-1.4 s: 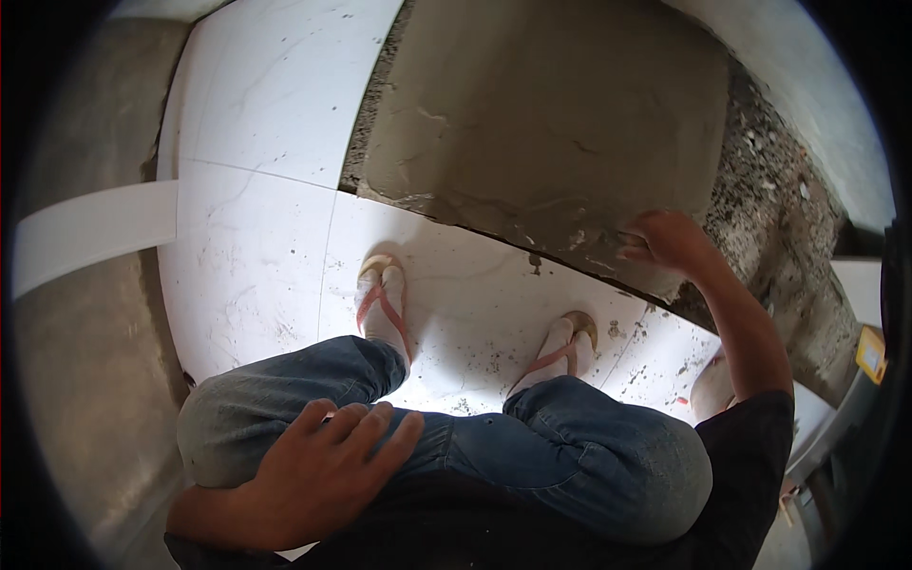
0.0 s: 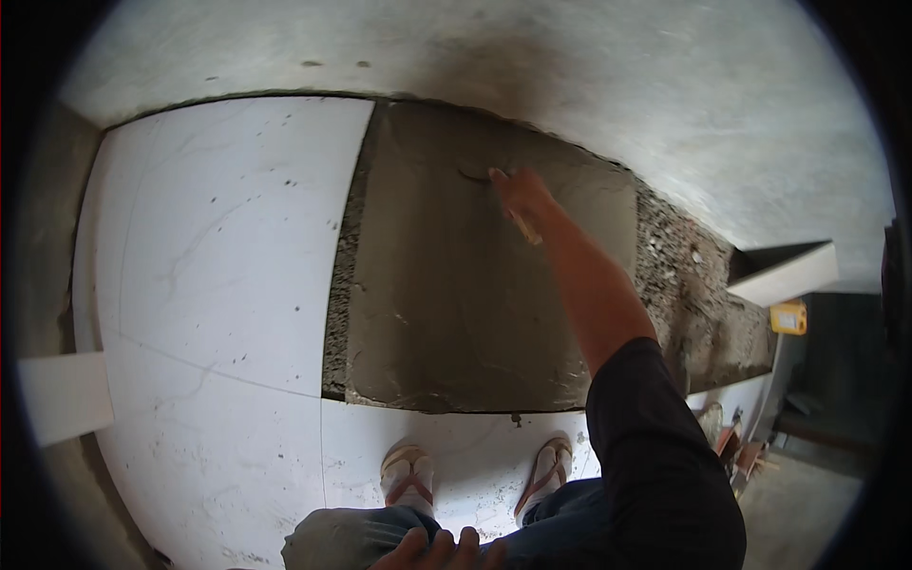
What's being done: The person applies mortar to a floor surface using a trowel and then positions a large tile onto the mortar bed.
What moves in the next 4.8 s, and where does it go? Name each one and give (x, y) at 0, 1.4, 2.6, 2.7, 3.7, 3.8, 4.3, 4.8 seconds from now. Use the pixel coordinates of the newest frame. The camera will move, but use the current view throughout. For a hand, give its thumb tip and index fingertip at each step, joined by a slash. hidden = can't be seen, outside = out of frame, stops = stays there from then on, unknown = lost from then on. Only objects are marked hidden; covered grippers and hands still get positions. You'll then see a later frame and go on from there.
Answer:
broad trowel with thick wooden handle: (494, 182) (589, 214) (594, 303) (580, 313) (684, 477) stops
left hand: outside/(494, 544) outside/(531, 541) outside/(553, 553) outside/(551, 552) (291, 316)/(283, 319) (285, 317)/(279, 324) (315, 335)/(319, 349) (324, 327)/(331, 351)
right hand: (492, 171)/(503, 192) (590, 210)/(580, 233) (588, 332)/(602, 320) (571, 343)/(582, 332) (707, 448)/(710, 448) (673, 391)/(668, 388) (633, 347)/(610, 364) (631, 339)/(610, 363)

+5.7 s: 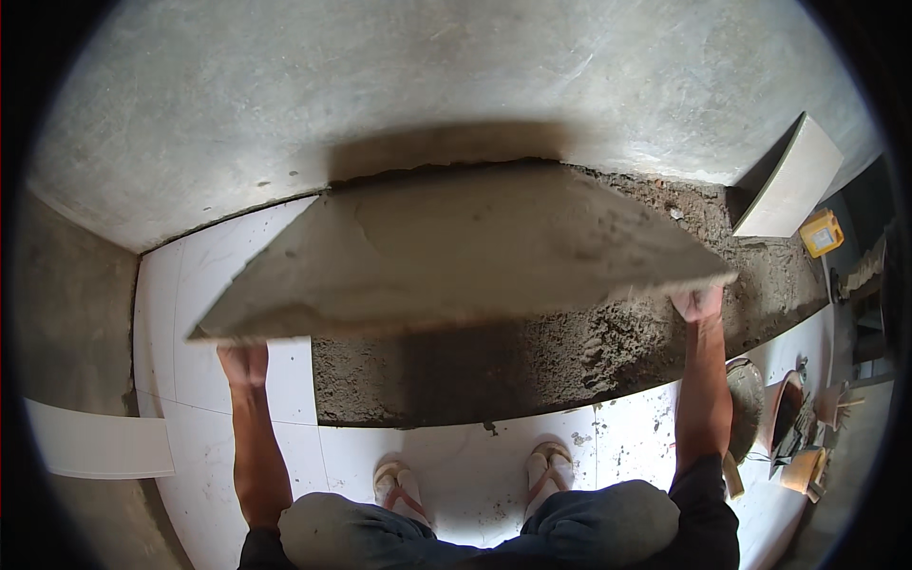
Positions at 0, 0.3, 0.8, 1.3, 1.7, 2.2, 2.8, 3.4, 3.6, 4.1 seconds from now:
large white marble-look tile: (459, 245) (455, 131) (466, 119) (467, 75) (448, 151) (482, 279) (480, 333) (450, 317) (444, 303) (439, 293)
left hand: (223, 320)/(233, 295) (232, 201)/(229, 200) (287, 184)/(279, 181) (237, 221)/(236, 218) (142, 176)/(146, 193) (282, 242)/(271, 261) (327, 324)/(312, 338) (334, 311)/(318, 324) (331, 302)/(315, 317) (333, 297)/(317, 313)
right hand: (695, 238)/(679, 251) (660, 142)/(659, 150) (597, 146)/(615, 145) (654, 146)/(668, 150) (736, 139)/(736, 159) (683, 240)/(697, 267) (654, 306)/(666, 322) (595, 276)/(619, 290) (583, 263)/(605, 278) (569, 261)/(593, 273)

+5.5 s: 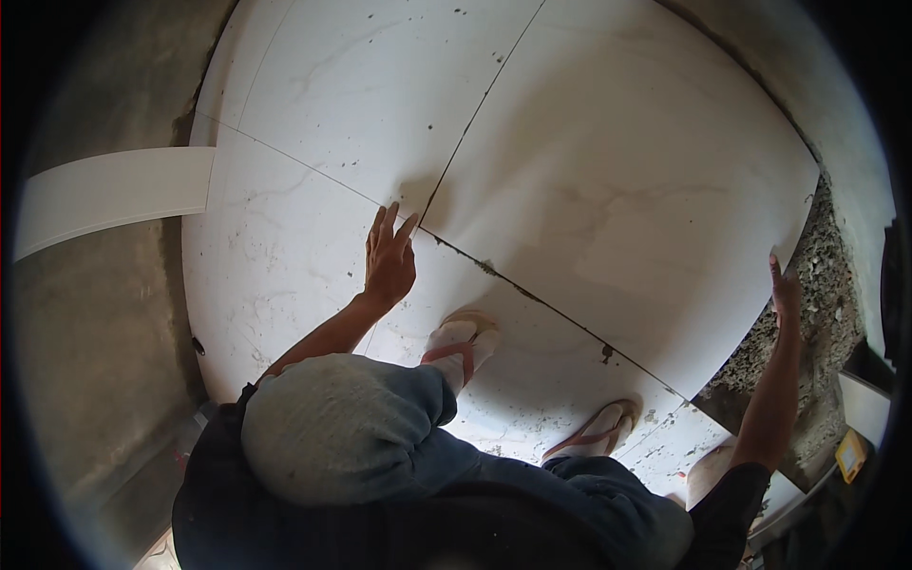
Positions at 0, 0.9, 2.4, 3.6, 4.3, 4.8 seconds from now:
large white marble-look tile: (627, 192) (619, 208) (637, 160) stops
small narrow trowel: (772, 417) (772, 417) (772, 417) (770, 427) (721, 431) (737, 455)
dark brown rag: hidden hidden (571, 512) (652, 465) (560, 445) (427, 365)
left hand: (407, 242)/(416, 217) (395, 229)/(407, 218) (615, 445)/(647, 440) (664, 454)/(668, 429) (539, 442)/(535, 417) (399, 361)/(396, 338)
right hand: (772, 257)/(779, 265) (761, 265)/(770, 265) (574, 502)/(584, 514) (783, 378)/(782, 384) (705, 433)/(715, 424) (724, 454)/(731, 443)

